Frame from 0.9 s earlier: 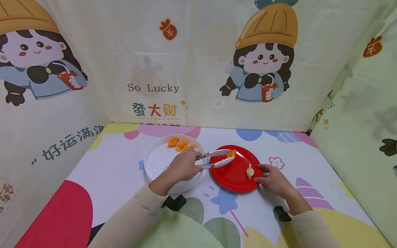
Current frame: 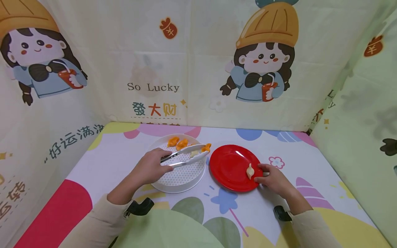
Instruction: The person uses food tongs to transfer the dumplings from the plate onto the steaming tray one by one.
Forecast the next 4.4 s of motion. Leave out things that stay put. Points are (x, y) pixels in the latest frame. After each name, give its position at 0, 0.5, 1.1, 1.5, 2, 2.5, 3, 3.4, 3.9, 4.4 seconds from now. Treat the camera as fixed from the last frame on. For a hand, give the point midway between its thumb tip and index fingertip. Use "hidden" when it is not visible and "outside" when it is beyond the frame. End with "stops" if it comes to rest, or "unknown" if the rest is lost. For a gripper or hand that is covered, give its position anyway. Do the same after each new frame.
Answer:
metal tongs with white tips: (184, 156) (177, 159) (177, 164) (177, 164) (176, 163) (176, 163) (174, 160) (181, 161) (207, 168) (223, 171)
orange dumpling: (207, 147) (200, 150) (199, 157) stops
left hand: (171, 163) (164, 165) (165, 170) (164, 170) (165, 169) (165, 169) (163, 166) (170, 167) (197, 173) (214, 177)

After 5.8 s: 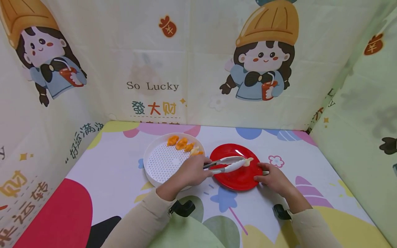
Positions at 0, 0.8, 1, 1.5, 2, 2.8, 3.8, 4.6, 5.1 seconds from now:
metal tongs with white tips: (223, 165) (194, 158) (187, 159) (176, 163) (170, 168) (175, 169) (172, 165) (200, 174) (215, 185)
white dumpling: (247, 162) (220, 152) (214, 150) (204, 153) (196, 161) stops
left hand: (213, 172) (182, 165) (174, 164) (163, 169) (157, 175) (162, 177) (161, 173) (187, 184) (206, 196)

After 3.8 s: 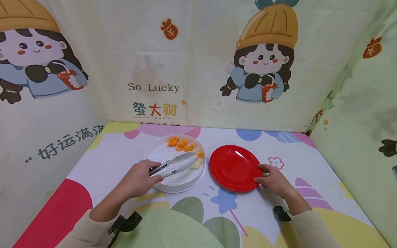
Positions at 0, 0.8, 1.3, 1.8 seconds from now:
metal tongs with white tips: (173, 165) (201, 174) (215, 185) hidden
left hand: (162, 174) (187, 184) (207, 197) unknown

